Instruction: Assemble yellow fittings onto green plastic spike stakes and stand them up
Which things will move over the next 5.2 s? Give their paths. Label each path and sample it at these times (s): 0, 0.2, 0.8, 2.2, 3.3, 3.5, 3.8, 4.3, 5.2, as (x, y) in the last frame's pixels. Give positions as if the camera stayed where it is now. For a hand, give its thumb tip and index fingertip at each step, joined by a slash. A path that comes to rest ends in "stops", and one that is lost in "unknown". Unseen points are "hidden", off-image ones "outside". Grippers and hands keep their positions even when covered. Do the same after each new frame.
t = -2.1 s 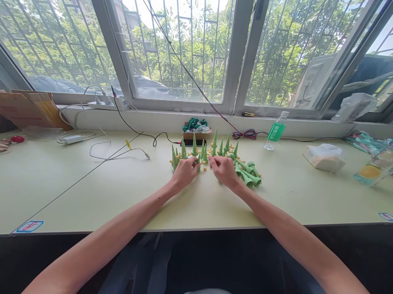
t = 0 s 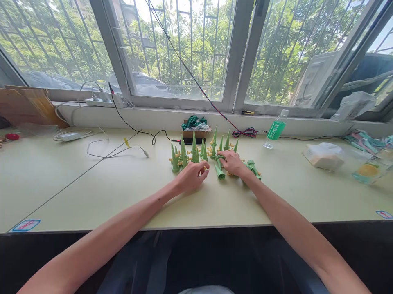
green plastic spike stake: hidden hidden hidden (207, 157) (204, 157) (205, 161) (205, 165) stops
left hand: (208, 171)/(209, 172) (207, 171)/(209, 173) (208, 172)/(209, 175) (208, 162)/(206, 158) (205, 160)/(196, 167) (208, 164)/(199, 170) (209, 167)/(200, 173) (210, 173)/(202, 176) (208, 166)/(202, 173)
right hand: (221, 159)/(216, 155) (221, 158)/(218, 158) (223, 159)/(220, 158) (212, 154)/(209, 154) (223, 155)/(219, 156) (228, 158)/(224, 156) (228, 161)/(224, 159) (226, 162)/(222, 159) (225, 162)/(221, 159)

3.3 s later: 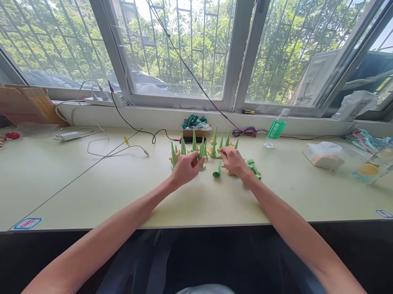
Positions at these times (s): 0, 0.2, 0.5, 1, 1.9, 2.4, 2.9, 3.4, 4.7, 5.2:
green plastic spike stake: (204, 156) (205, 160) (205, 164) (207, 166) (205, 166) (205, 166) (205, 165) (206, 166) (200, 160) (200, 160)
left hand: (205, 159)/(196, 166) (208, 163)/(199, 169) (209, 166)/(200, 172) (210, 172)/(202, 175) (208, 166)/(202, 172) (209, 166)/(203, 172) (209, 167)/(202, 173) (209, 168)/(201, 173) (206, 161)/(203, 164) (205, 161)/(203, 164)
right hand: (223, 154)/(219, 155) (228, 157)/(225, 156) (228, 160)/(224, 159) (226, 161)/(223, 159) (225, 161)/(221, 158) (225, 160)/(222, 158) (224, 160)/(220, 157) (225, 161)/(219, 159) (207, 160)/(205, 162) (206, 161)/(204, 161)

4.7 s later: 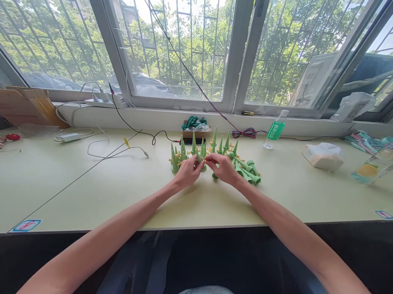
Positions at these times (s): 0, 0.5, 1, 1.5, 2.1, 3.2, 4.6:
small yellow fitting: (204, 161) (204, 161) (205, 160) (207, 161) (206, 160) hidden (211, 156)
right hand: (207, 162)/(204, 163) (206, 162)/(203, 162) (206, 162)/(205, 161) (208, 160)/(207, 160) (208, 158)/(207, 162) (206, 158)/(207, 163) (212, 153)/(213, 161)

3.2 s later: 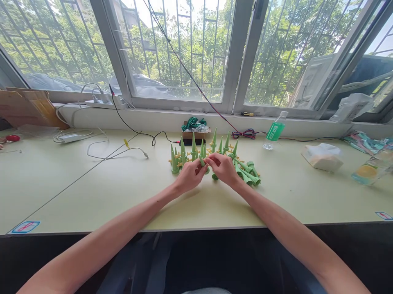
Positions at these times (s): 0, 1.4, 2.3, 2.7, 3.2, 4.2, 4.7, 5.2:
left hand: (208, 166)/(206, 169) (205, 159)/(203, 166) (209, 166)/(205, 165) (208, 163)/(204, 166) (211, 166)/(203, 172) (211, 167)/(203, 167) (206, 157)/(209, 172) (212, 168)/(205, 169)
right hand: (206, 159)/(207, 164) (212, 154)/(213, 162) (213, 153)/(214, 161) (213, 153)/(214, 162) (211, 154)/(212, 163) (213, 152)/(216, 166) (213, 154)/(216, 166) (211, 156)/(219, 167)

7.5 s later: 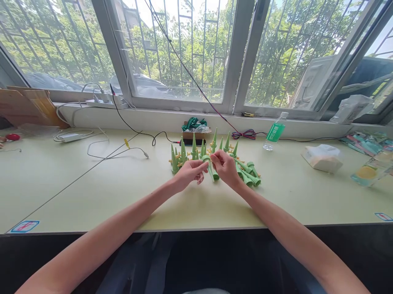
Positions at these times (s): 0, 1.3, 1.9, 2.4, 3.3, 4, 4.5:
left hand: (210, 163)/(206, 172) (210, 165)/(206, 171) (206, 162)/(208, 170) (208, 164)/(206, 165) (210, 167)/(206, 163) (211, 167)/(207, 165) (213, 170)/(202, 171)

